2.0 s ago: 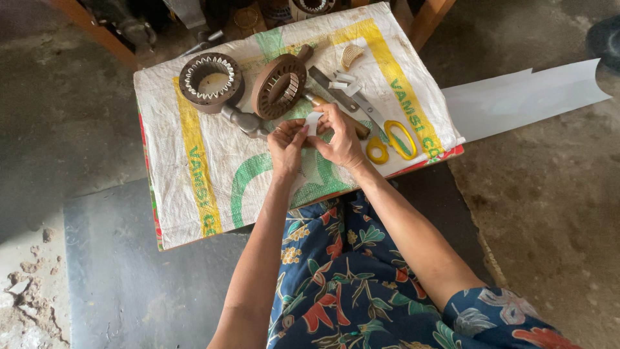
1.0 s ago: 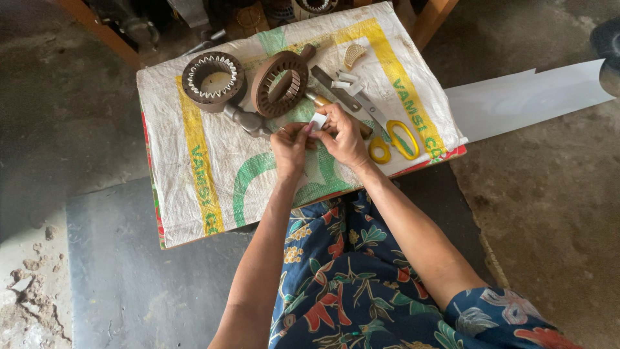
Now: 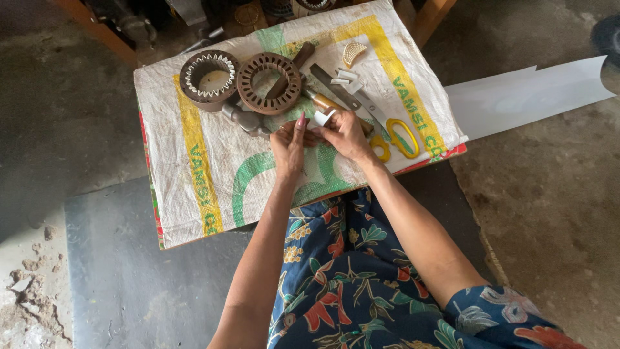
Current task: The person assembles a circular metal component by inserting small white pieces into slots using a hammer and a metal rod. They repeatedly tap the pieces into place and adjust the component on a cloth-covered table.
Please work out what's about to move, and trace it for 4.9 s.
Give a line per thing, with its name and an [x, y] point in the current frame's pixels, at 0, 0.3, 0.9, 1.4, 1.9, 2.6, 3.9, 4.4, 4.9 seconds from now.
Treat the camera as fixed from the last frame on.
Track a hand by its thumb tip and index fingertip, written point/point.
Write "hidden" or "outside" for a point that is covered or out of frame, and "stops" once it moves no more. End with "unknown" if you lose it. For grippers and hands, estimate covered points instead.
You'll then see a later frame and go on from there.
brown slotted metal stator ring: [268, 83] [268, 83] [268, 83] [268, 83] [271, 84] [281, 93] [287, 92] stops
small white insulation paper piece: [322, 118] [321, 118] [319, 116] [323, 122] [325, 120] [317, 119] [301, 109] [298, 112] [303, 108]
left hand: [304, 119]/[310, 124] [311, 124]/[311, 124] [309, 125]/[309, 127] [287, 98]/[285, 103] [256, 71]/[246, 58] [304, 63]/[279, 51] [310, 66]/[297, 65] stops
right hand: [316, 130]/[315, 124] [316, 130]/[316, 121] [313, 136]/[311, 127] [315, 129]/[317, 127] [318, 128]/[319, 121] [316, 124]/[315, 116] [304, 111]/[309, 102] stops

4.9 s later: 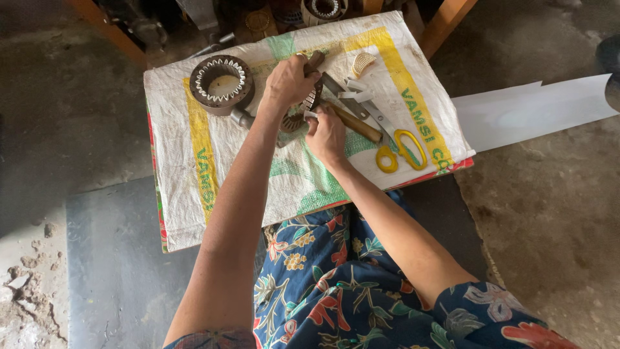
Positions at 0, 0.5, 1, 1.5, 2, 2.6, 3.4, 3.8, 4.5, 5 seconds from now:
small white insulation paper piece: [310, 114] [310, 113] [312, 111] [310, 113] [309, 111] [306, 114] [307, 119] [295, 119] [294, 117] [308, 108]
left hand: [317, 76]/[306, 73] [320, 76]/[308, 71] [319, 77]/[308, 75] [321, 77]/[310, 75] [321, 77]/[309, 72] [321, 76]/[308, 70] [321, 77]/[308, 72] [321, 78]/[309, 74] [323, 82]/[310, 76] [324, 87]/[314, 78]
right hand: [313, 120]/[315, 113] [313, 119]/[317, 112] [312, 120]/[317, 121] [310, 121]/[315, 119] [309, 119]/[316, 117] [312, 118]/[314, 118] [305, 126]/[311, 119] [305, 124]/[311, 118] [297, 117]/[304, 111] [310, 108]/[313, 115]

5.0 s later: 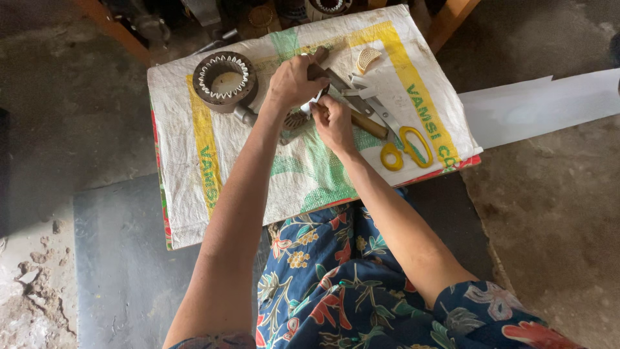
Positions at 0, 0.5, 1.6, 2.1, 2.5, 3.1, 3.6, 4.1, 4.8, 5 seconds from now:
left hand: [326, 83]/[315, 74] [316, 89]/[310, 77] [326, 89]/[318, 90] stops

